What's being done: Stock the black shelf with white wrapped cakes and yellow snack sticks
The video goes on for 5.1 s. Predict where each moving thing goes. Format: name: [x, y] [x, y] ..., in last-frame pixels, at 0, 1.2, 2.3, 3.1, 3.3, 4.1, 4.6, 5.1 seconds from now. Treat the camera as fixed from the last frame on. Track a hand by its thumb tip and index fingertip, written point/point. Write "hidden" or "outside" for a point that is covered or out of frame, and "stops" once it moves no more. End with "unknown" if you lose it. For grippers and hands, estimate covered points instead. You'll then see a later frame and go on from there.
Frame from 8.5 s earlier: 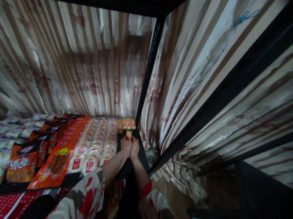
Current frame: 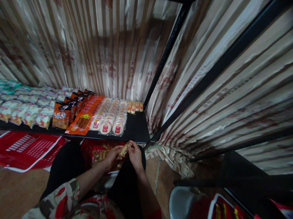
yellow wrapped snack stick: [125, 150] [129, 142] [139, 124] [141, 113] [140, 113] [139, 109] stops
left hand: [123, 150]/[124, 148] [127, 145]/[129, 142] [136, 128]/[137, 126] [140, 118]/[140, 117] [139, 116]/[140, 116] unknown
right hand: [130, 145]/[129, 142] [133, 140]/[136, 137] [139, 129]/[139, 126] [141, 118]/[142, 116] [141, 117]/[141, 115] [141, 113]/[141, 111] [140, 115]/[140, 111] [139, 116]/[138, 111]

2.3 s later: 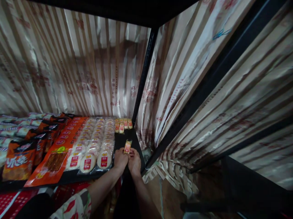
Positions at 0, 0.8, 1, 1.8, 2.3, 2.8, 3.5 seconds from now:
yellow wrapped snack stick: [128, 147] [129, 132] [128, 132] [127, 127] stops
left hand: [125, 154]/[127, 150] [129, 138]/[129, 136] [128, 136]/[129, 134] unknown
right hand: [128, 154]/[128, 150] [130, 138]/[130, 135] [130, 136]/[130, 134] [129, 132]/[129, 129] [128, 134]/[128, 128] stops

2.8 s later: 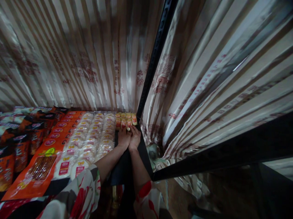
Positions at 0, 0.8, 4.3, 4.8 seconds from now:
right hand: [132, 133]/[130, 126] [131, 133]/[130, 125] [101, 206]/[99, 207] [102, 211]/[98, 205]

